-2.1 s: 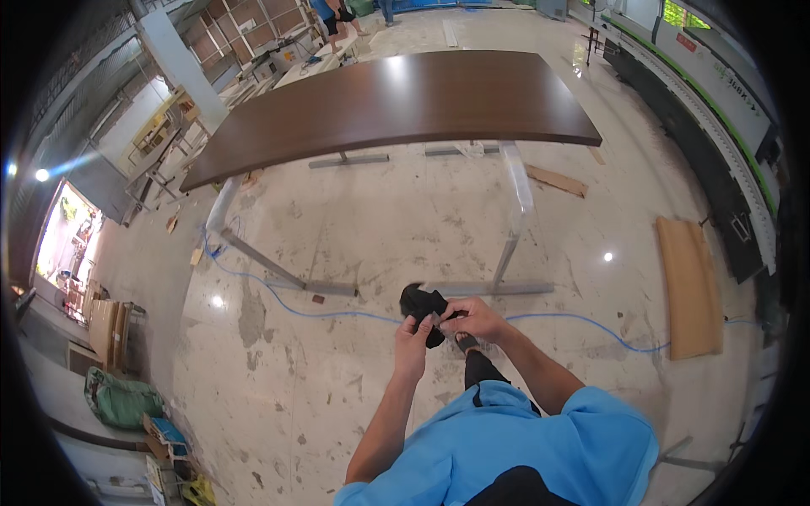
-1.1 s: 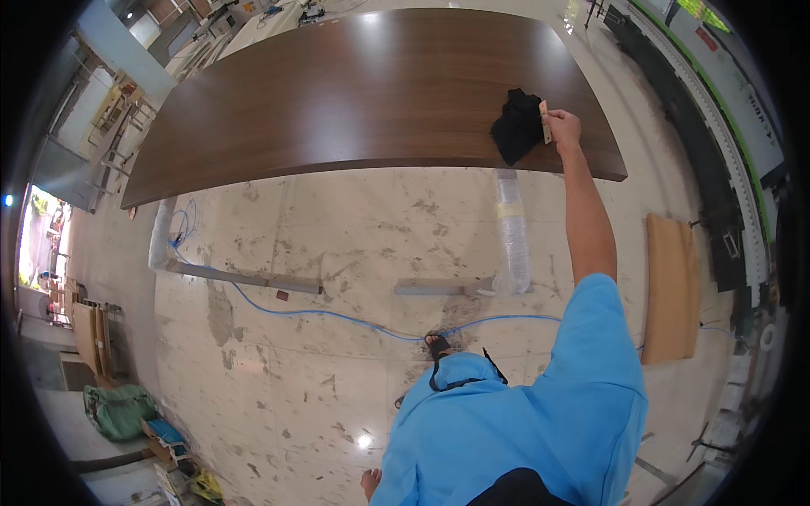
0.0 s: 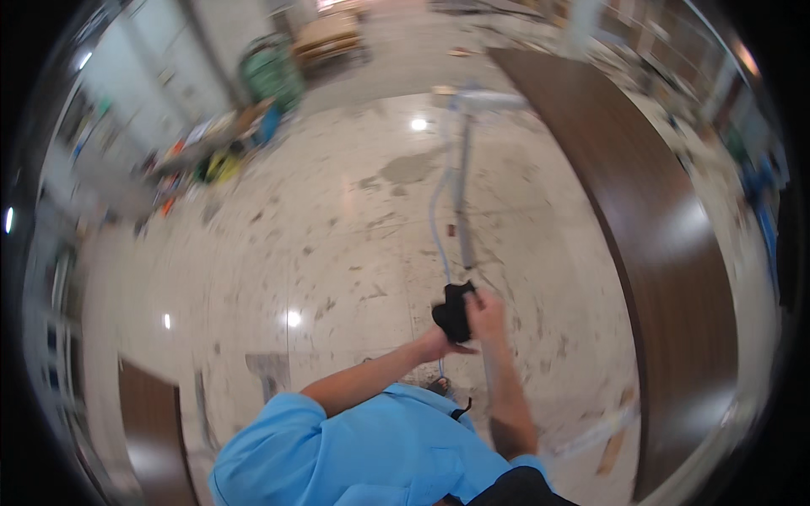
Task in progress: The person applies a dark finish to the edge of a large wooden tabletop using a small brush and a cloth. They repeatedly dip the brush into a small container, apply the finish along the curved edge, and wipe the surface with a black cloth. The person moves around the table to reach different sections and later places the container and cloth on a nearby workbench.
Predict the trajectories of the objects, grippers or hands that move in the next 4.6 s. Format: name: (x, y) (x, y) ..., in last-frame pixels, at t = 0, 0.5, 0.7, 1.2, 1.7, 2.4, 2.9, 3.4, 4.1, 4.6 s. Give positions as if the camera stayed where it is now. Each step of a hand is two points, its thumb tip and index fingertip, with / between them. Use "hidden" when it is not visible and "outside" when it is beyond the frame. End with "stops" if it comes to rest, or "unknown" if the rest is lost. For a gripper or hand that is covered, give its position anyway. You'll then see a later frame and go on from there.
black cloth: (453, 312) (342, 322) (366, 291) (342, 221) (328, 171) (420, 282) (390, 176) (424, 144) (478, 72) (505, 61)
left hand: (449, 305)/(471, 311) (331, 317)/(338, 308) (324, 283)/(341, 284) (293, 310)/(296, 312) (292, 323)/(293, 330) (240, 86)/(245, 84) unknown
right hand: (475, 294)/(479, 298) (335, 322)/(333, 299) (344, 282)/(346, 275) (429, 271)/(435, 273) (321, 160)/(324, 161) (394, 224)/(400, 229) (387, 147)/(391, 153) (424, 114)/(427, 120) (490, 54)/(485, 54) (532, 75)/(531, 78)

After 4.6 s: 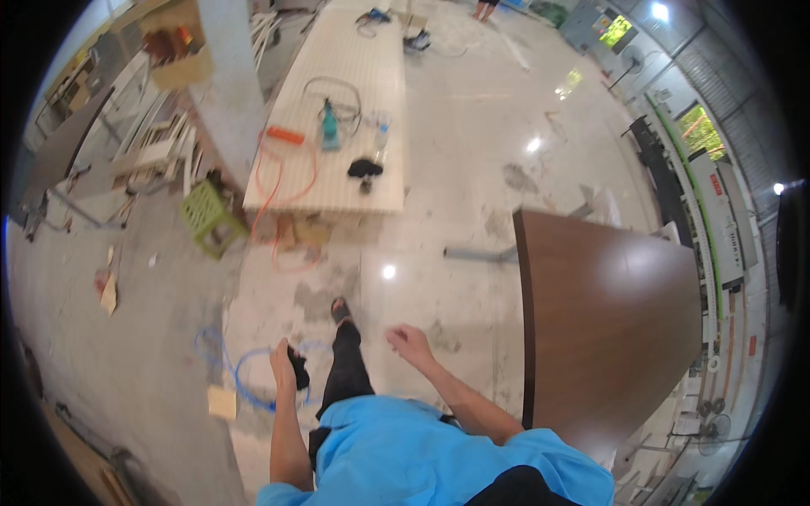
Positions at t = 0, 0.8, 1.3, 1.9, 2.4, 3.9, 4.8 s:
black cloth: (297, 368) (343, 220) (346, 215) (354, 220) hidden outside outside
small glass jar of dark finish: (366, 186) (366, 186) (367, 188) (364, 192) (294, 275) outside outside
thin swab-like brush: hidden (368, 184) (372, 193) (379, 171) (380, 186) hidden hidden
left hand: (287, 338)/(298, 353) (349, 216)/(341, 209) (372, 206)/(361, 189) (374, 202)/(361, 194) (311, 270)/(286, 277) outside outside
right hand: (387, 333)/(389, 335) (384, 195)/(391, 195) (371, 200)/(378, 199) (386, 183)/(386, 180) (387, 194)/(389, 191) outside outside

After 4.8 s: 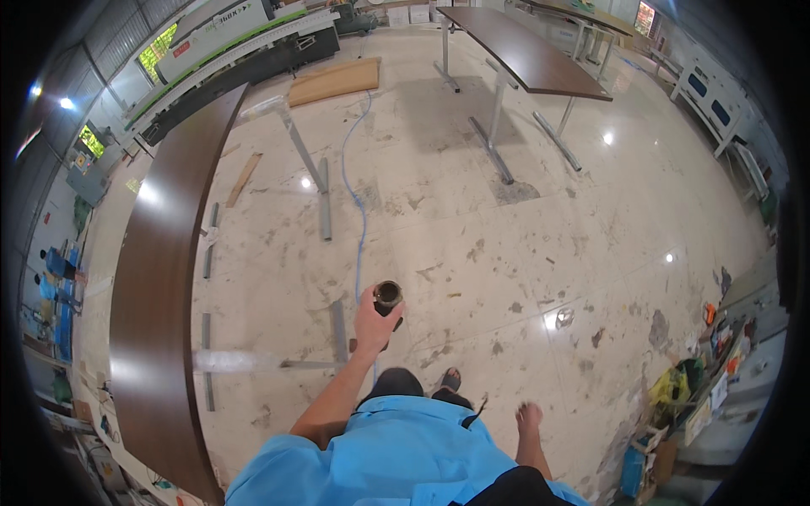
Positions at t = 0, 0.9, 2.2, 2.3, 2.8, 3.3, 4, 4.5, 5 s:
black cloth: (394, 326) (441, 101) (467, 53) stops
small glass jar of dark finish: (387, 296) (444, 86) (476, 43) stops
thin swab-like brush: hidden (453, 99) (482, 47) (481, 47) (479, 50) (477, 50) (477, 43) stops
left hand: (402, 304)/(379, 287) (452, 98)/(437, 93) (474, 54)/(478, 49) stops
right hand: (525, 404)/(524, 403) (448, 106)/(440, 103) (481, 50)/(483, 50) (481, 49)/(483, 49) (479, 50)/(480, 50) (478, 50)/(479, 51) (476, 45)/(478, 44) stops

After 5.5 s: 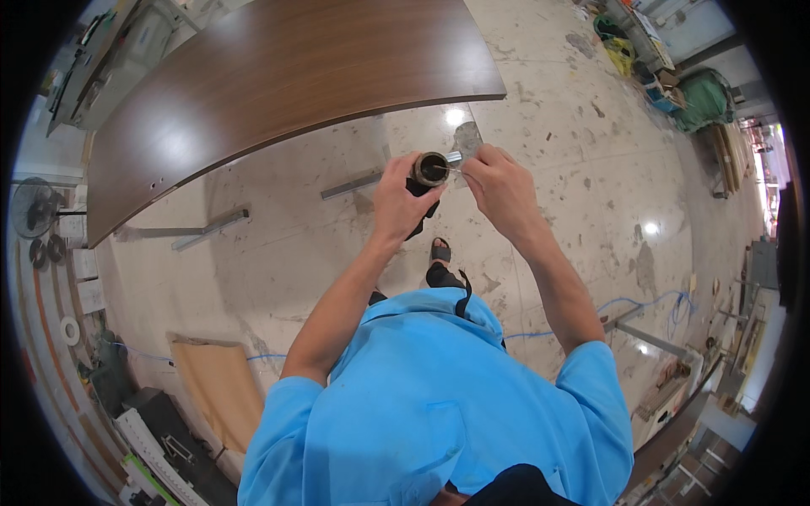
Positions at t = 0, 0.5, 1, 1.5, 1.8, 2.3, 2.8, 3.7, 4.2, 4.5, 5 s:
black cloth: (423, 206) (420, 208) (440, 190) (418, 240) (418, 242) (417, 244) (405, 242) (395, 245) (382, 251) (369, 255) (360, 259)
small glass jar of dark finish: (432, 170) (428, 166) (444, 158) (413, 214) (414, 216) (414, 219) (408, 222) (394, 225) (383, 231) (371, 236) (361, 240)
thin swab-like brush: (447, 170) (444, 168) (471, 162) (498, 106) (502, 103) (495, 103) (469, 107) (448, 114) (410, 117) (433, 113) (416, 116)
left hand: (442, 188)/(421, 156) (439, 184)/(417, 150) (454, 172)/(441, 144) (424, 228)/(410, 201) (425, 229)/(410, 202) (423, 231)/(410, 204) (418, 233)/(403, 208) (406, 237)/(390, 211) (396, 241)/(378, 217) (383, 246)/(363, 222) (374, 249)/(353, 227)
right hand: (471, 175)/(473, 176) (461, 179)/(460, 174) (483, 166)/(484, 161) (497, 116)/(498, 113) (500, 114)/(500, 112) (492, 115)/(493, 112) (471, 115)/(471, 113) (452, 122)/(452, 120) (413, 127)/(413, 124) (434, 121)/(435, 119) (419, 126)/(419, 124)

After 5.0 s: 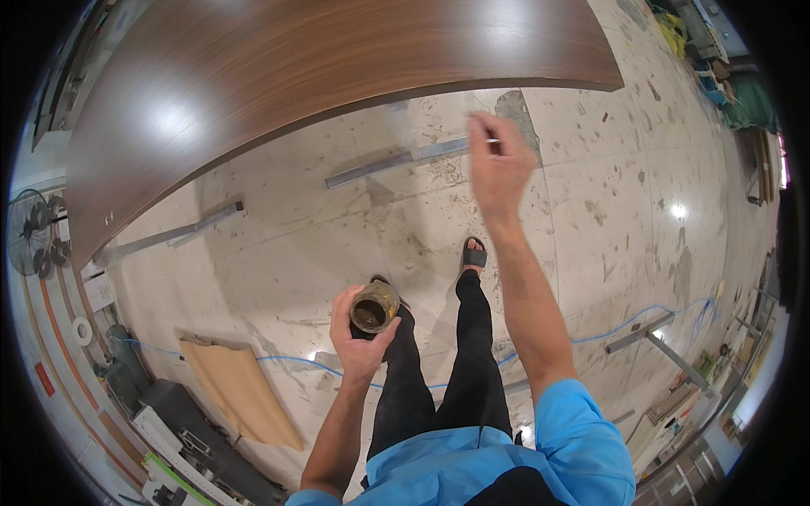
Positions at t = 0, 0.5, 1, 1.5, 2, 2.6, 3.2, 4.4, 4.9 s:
black cloth: (372, 339) (357, 343) (343, 345) (331, 348) (324, 343) (334, 343) (350, 336) (410, 326) (452, 290)
small glass jar of dark finish: (373, 307) (358, 312) (345, 318) (332, 321) (326, 316) (315, 317) (329, 306) (392, 293) (429, 254)
thin swab-like brush: (468, 104) (450, 106) (378, 125) (365, 125) (364, 120) (304, 151) (567, 93) (600, 98) (507, 216)
left hand: (393, 319)/(361, 289) (377, 323)/(344, 294) (366, 327)/(332, 300) (352, 330)/(317, 305) (346, 325)/(312, 300) (337, 326)/(304, 303) (349, 319)/(318, 288) (410, 307)/(381, 270) (453, 269)/(420, 229)
right hand: (473, 122)/(474, 118) (453, 124)/(454, 118) (387, 143)/(388, 138) (370, 140)/(372, 132) (370, 134)/(369, 128) (314, 165)/(313, 160) (561, 113)/(562, 107) (596, 110)/(595, 104) (513, 207)/(505, 207)

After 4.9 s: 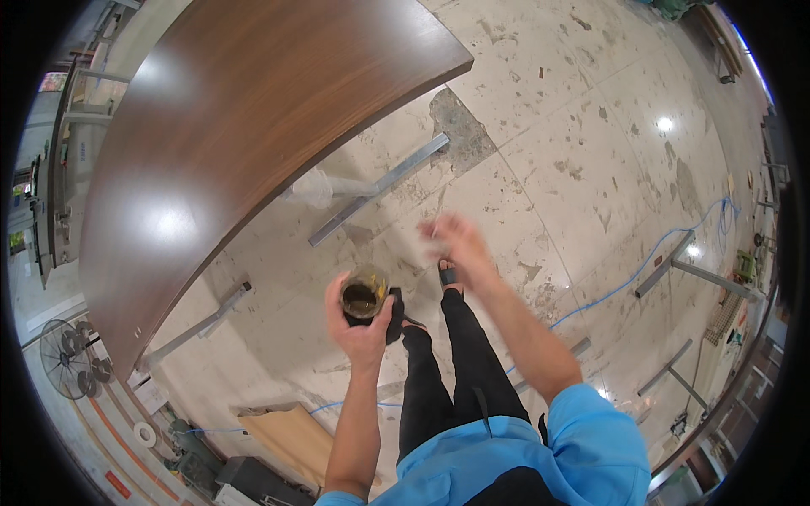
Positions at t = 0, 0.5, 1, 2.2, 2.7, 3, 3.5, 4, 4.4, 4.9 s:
black cloth: (392, 316) (444, 168) (431, 95) (421, 259) (390, 244) (379, 263) (363, 282) (354, 287) (346, 299) (343, 298)
small glass jar of dark finish: (362, 293) (424, 220) (386, 270) (435, 294) (401, 293) (386, 305) (367, 320) (360, 328) (352, 334) (347, 336)
thin swab-like brush: (434, 230) (508, 127) (514, 50) (405, 184) (386, 157) (371, 129) (368, 141) (334, 167) (312, 180) (351, 149)
left hand: (389, 298)/(347, 277) (455, 233)/(402, 197) (415, 275)/(368, 247) (446, 313)/(428, 269) (419, 307)/(388, 266) (405, 317)/(372, 282) (390, 329)/(354, 299) (384, 336)/(347, 307) (375, 342)/(338, 315) (369, 345)/(333, 318)
right hand: (435, 220)/(432, 222) (493, 130)/(482, 134) (497, 57)/(490, 60) (405, 209)/(406, 215) (391, 182)/(393, 181) (382, 147)/(386, 143) (373, 158)/(376, 156) (343, 177)/(344, 174) (321, 188)/(322, 181) (365, 156)/(369, 152)

